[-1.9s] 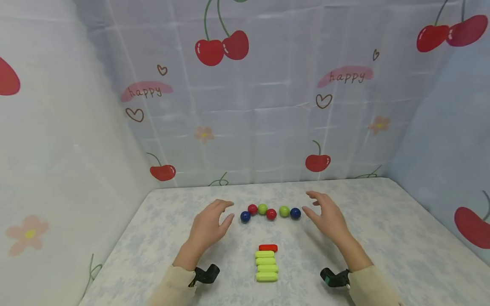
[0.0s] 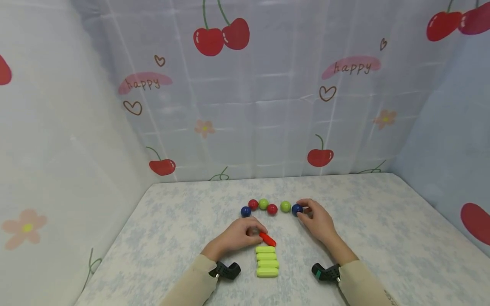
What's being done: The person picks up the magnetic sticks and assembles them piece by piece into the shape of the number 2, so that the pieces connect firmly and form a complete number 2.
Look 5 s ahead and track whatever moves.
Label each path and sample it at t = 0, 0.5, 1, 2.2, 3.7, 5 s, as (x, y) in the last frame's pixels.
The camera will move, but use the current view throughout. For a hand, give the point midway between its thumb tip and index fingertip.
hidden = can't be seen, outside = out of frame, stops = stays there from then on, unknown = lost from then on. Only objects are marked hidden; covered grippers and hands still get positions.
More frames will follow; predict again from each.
red magnetic stick: (268, 240) (268, 231) (267, 225) (268, 226) (269, 223) (271, 218)
blue magnetic ball: (297, 209) (296, 212) (292, 217) (282, 225) (283, 223) (285, 220)
left hand: (267, 237) (267, 231) (266, 226) (267, 226) (252, 208) (256, 216)
right hand: (300, 208) (299, 210) (294, 216) (284, 224) (283, 222) (285, 218)

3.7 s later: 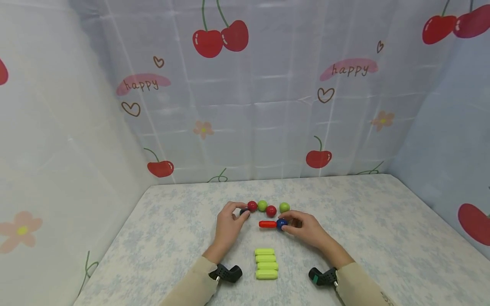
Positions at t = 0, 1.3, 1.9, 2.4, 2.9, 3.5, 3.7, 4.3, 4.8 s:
blue magnetic ball: (245, 212) (252, 219) stops
left hand: (251, 209) (255, 217) stops
right hand: (282, 223) (284, 219) (285, 219) (285, 219) (284, 218) (286, 216) (281, 218) (270, 243) (270, 248)

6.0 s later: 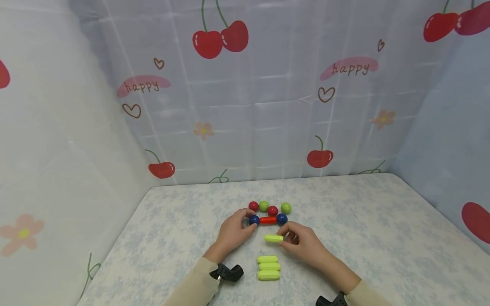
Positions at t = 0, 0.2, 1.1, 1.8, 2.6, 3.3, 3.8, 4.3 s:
yellow-green magnetic stick: (274, 239) (280, 234) (291, 224) (289, 225) (283, 229) (285, 229) (284, 229) (284, 234)
right hand: (280, 240) (286, 235) (297, 227) (294, 229) (286, 232) (286, 231) (286, 231) (289, 227)

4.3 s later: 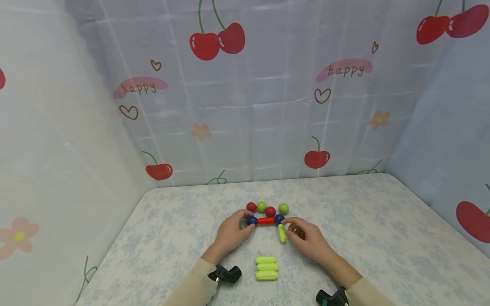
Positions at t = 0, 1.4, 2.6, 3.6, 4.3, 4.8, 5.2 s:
green magnetic ball: (283, 209) (285, 209) (284, 229) (282, 246) stops
left hand: (256, 220) (256, 222) (253, 222) (253, 223) (260, 217) (272, 216) (277, 219)
right hand: (286, 227) (287, 209) (284, 228) (282, 246) stops

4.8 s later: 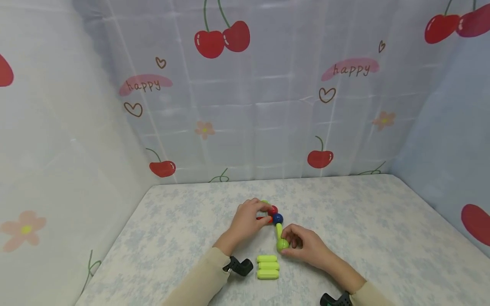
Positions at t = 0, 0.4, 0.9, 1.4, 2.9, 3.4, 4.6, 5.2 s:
left hand: (274, 215) (278, 218) (277, 217) (276, 217) (256, 208) (256, 214) (268, 236) (272, 256)

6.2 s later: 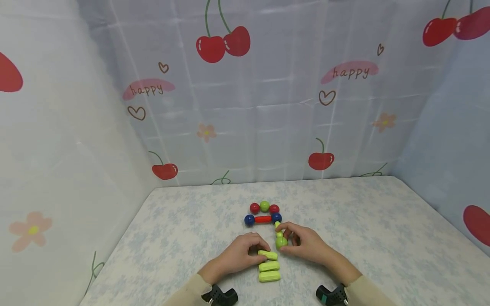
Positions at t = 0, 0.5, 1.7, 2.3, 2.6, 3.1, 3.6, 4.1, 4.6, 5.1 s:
yellow-green magnetic stick: (268, 255) (265, 245) stops
left hand: (271, 255) (268, 246) (265, 243) (266, 245) (266, 245) (266, 244) (257, 229) (252, 218) (254, 203) (258, 205)

